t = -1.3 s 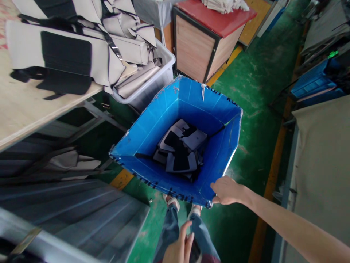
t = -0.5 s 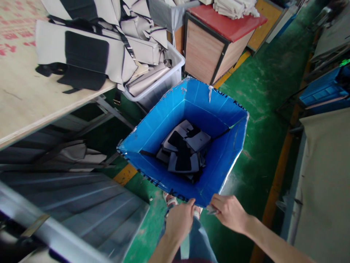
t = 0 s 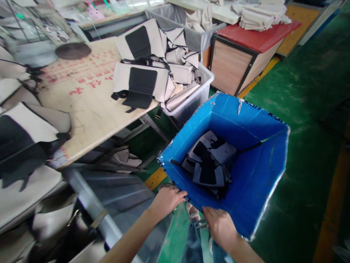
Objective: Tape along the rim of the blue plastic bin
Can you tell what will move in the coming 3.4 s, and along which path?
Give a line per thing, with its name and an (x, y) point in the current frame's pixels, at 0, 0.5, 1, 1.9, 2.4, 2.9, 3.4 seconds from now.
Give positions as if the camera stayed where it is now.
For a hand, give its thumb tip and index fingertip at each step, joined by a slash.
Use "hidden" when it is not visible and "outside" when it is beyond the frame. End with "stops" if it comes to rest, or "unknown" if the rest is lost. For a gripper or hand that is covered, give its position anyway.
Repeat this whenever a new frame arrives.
blue plastic bin: (224, 161) (218, 158) (217, 156) (207, 149) (204, 153) (210, 160) (218, 166)
roll of printed clear tape: hidden hidden (147, 183) (144, 180) (139, 174) (144, 178) (154, 198)
small pink thread snips: (201, 224) (180, 198) (174, 177) (143, 155) (133, 177) (149, 195) (175, 205)
left hand: (185, 200)/(186, 197) (174, 190)/(178, 184) (150, 170)/(152, 165) (153, 160)/(152, 165) (149, 158)/(151, 162) (154, 159)/(153, 164) (166, 173)/(163, 178)
right hand: (210, 219)/(203, 210) (195, 208)/(188, 199) (181, 191)/(185, 189) (157, 165)/(163, 167) (164, 182)/(159, 173) (175, 194)/(173, 193) (189, 202)/(185, 198)

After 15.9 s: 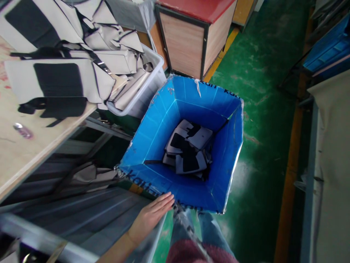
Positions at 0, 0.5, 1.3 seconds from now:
left hand: (167, 212)/(176, 203) (166, 209)/(175, 201) (190, 208)/(196, 203)

